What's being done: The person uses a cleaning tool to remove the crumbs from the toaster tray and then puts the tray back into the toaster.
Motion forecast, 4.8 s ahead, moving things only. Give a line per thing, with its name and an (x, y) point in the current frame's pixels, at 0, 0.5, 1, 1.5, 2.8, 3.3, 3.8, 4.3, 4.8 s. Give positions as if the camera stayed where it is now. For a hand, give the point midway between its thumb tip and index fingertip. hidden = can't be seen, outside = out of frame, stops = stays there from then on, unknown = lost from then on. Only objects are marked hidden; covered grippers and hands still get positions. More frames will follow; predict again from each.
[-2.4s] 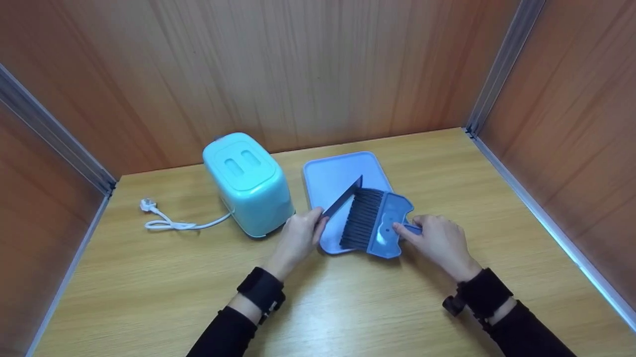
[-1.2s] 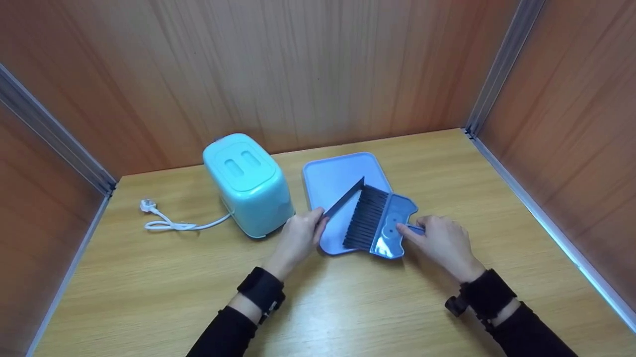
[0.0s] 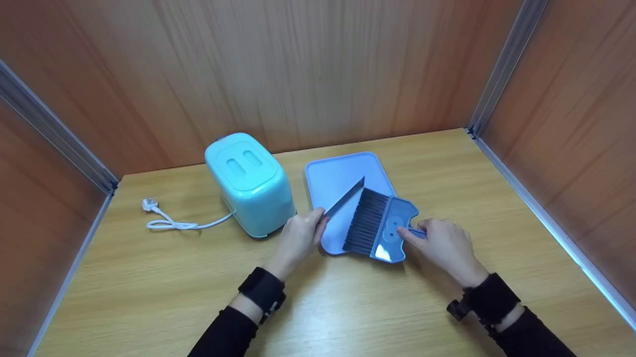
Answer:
blue hand brush with dark bristles: (386, 227) (386, 221) (389, 226) (377, 230) (398, 220) (421, 204) (445, 193) (455, 192) (452, 199)
metal toaster crumb tray: (343, 199) (342, 200) (343, 199) (344, 199) (345, 198) (342, 197) (336, 196) (333, 196) (329, 194)
right hand: (409, 237) (409, 232) (412, 236) (402, 238) (421, 231) (441, 220) (463, 212) (470, 210) (467, 217)

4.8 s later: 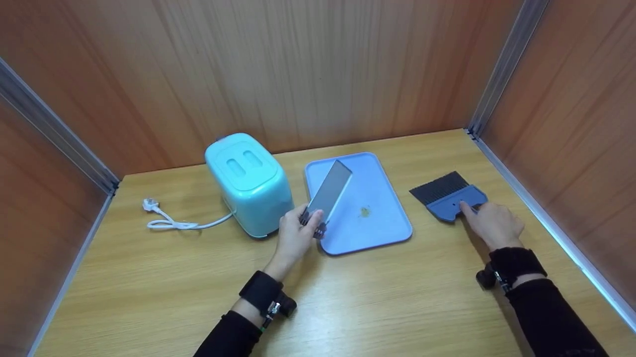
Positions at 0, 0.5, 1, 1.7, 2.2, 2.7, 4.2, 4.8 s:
metal toaster crumb tray: (329, 194) (329, 195) (329, 196) (329, 192) (338, 192) (348, 190) (338, 190) (339, 198)
left hand: (318, 213) (319, 210) (320, 210) (322, 204) (323, 199) (330, 203) (336, 217) (319, 206)
right hand: (467, 217) (467, 219) (465, 220) (422, 204) (367, 209) (338, 210) stops

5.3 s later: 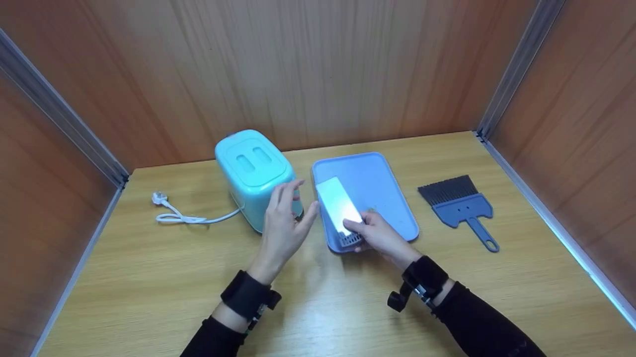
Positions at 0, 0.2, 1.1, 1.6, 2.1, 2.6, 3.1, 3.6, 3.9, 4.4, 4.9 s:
metal toaster crumb tray: (340, 209) (337, 216) (318, 247) (304, 255) (299, 249) (297, 244) (292, 242) stops
left hand: (306, 192) (294, 188) (269, 192) stops
right hand: (338, 222) (336, 226) (318, 260) (304, 268) (298, 262) (295, 255) (289, 251) (290, 247) (291, 245) stops

